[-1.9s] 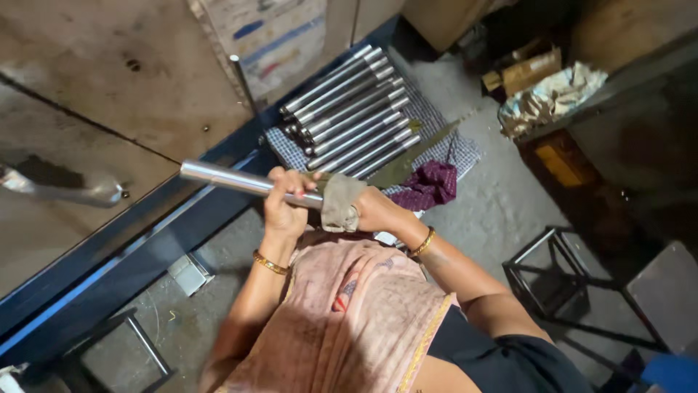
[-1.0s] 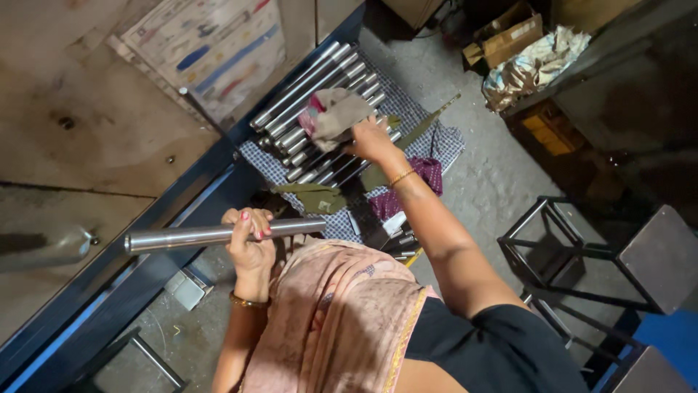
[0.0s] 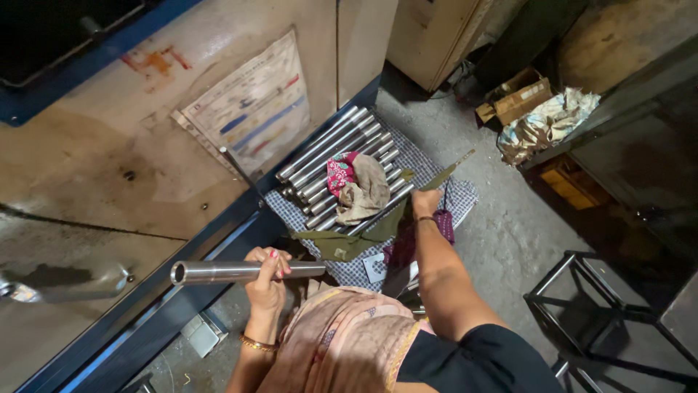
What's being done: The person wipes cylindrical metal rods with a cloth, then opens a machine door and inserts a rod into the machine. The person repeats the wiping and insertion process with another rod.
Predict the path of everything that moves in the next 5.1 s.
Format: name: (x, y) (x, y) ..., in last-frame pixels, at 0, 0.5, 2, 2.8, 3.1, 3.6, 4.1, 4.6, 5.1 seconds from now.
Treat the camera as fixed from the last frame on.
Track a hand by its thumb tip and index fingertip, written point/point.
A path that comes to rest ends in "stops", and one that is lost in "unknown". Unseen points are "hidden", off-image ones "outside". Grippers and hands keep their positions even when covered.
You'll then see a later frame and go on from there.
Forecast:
shiny steel tube: (249, 271) (213, 290) outside outside outside outside outside outside outside
olive green cloth-wrapped cleaning stick: (390, 217) (394, 203) (226, 379) outside outside outside outside (148, 353) (316, 278)
left hand: (273, 252)/(268, 268) (239, 266)/(236, 283) outside outside outside outside outside outside outside
right hand: (413, 179)/(427, 177) (394, 200)/(399, 187) (308, 384)/(270, 386) outside outside outside outside outside (273, 321)/(264, 332)

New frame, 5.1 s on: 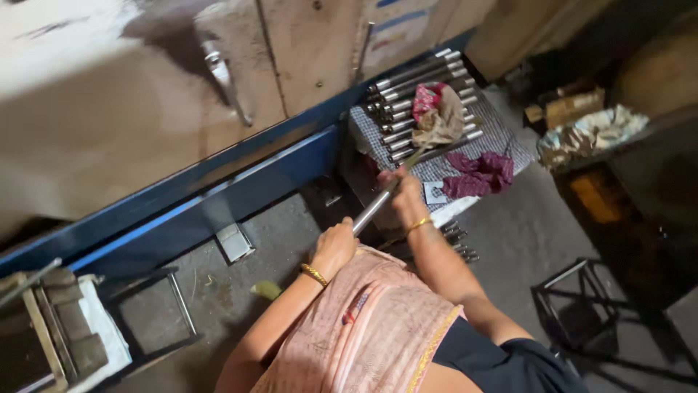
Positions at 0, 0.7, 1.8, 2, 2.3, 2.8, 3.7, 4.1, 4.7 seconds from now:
shiny steel tube: (354, 227) (384, 166) (364, 136) (356, 152) (356, 187) (318, 273) (256, 375) (261, 367) outside
olive green cloth-wrapped cleaning stick: (407, 166) (455, 138) (462, 147) stops
left hand: (357, 240)/(347, 231) (400, 171)/(389, 159) (360, 139)/(365, 130) (347, 154)/(354, 144) (348, 193)/(339, 178) (336, 239)/(328, 231) (269, 370)/(253, 356) (282, 371)/(269, 354) outside
right hand: (400, 158)/(393, 163) (462, 116)/(453, 116) (434, 115)/(423, 100) (404, 139)/(388, 118) (371, 196)/(353, 178) (335, 290)/(308, 275) (291, 370)/(266, 359) (274, 382)/(249, 365) (267, 351)/(234, 332)

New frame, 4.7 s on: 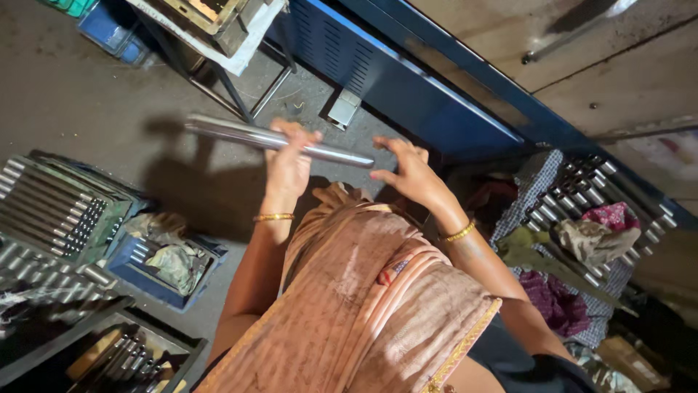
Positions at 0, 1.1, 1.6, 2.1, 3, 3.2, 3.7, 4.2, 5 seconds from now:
shiny steel tube: (280, 141) (326, 181) (272, 149) (253, 98) outside outside outside outside outside
left hand: (301, 134)/(291, 136) (316, 146)/(330, 162) (240, 128)/(258, 136) (225, 68)/(237, 74) outside outside outside outside outside
right hand: (370, 176)/(373, 137) (312, 226)/(308, 196) (321, 188)/(317, 157) (312, 101)/(299, 73) outside outside outside outside outside

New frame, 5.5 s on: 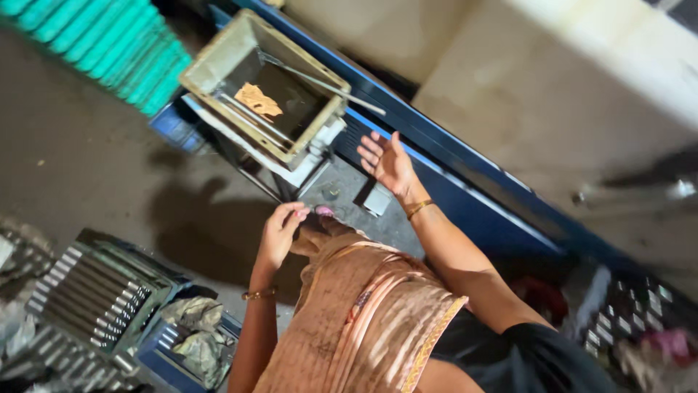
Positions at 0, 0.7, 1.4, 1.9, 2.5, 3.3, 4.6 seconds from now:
beige and pink floral rag: (658, 358) (658, 358) (658, 358) (669, 367) outside (617, 286) (652, 310)
left hand: (299, 213)/(302, 206) (362, 230)/(367, 227) (509, 253)/(512, 251) (585, 291)/(585, 288) (638, 308)/(644, 290) (684, 314)/(679, 309) (689, 308)/(697, 320)
right hand: (395, 128)/(368, 130) (487, 221)/(486, 216) (614, 300)/(622, 294) outside outside outside outside

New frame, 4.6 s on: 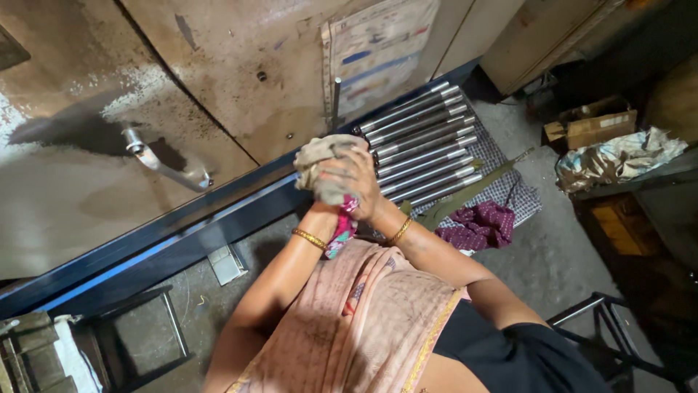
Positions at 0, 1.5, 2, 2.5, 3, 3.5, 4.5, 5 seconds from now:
beige and pink floral rag: (332, 180) (425, 171) stops
left hand: (334, 155)/(357, 148) (105, 52)/(63, 4) (98, 61)/(58, 17) (107, 61)/(63, 14) (105, 60)/(62, 14) stops
right hand: (331, 200)/(319, 175) (121, 37)/(96, 3) (118, 45)/(90, 15) (109, 54)/outside (102, 54)/outside (98, 51)/outside unknown

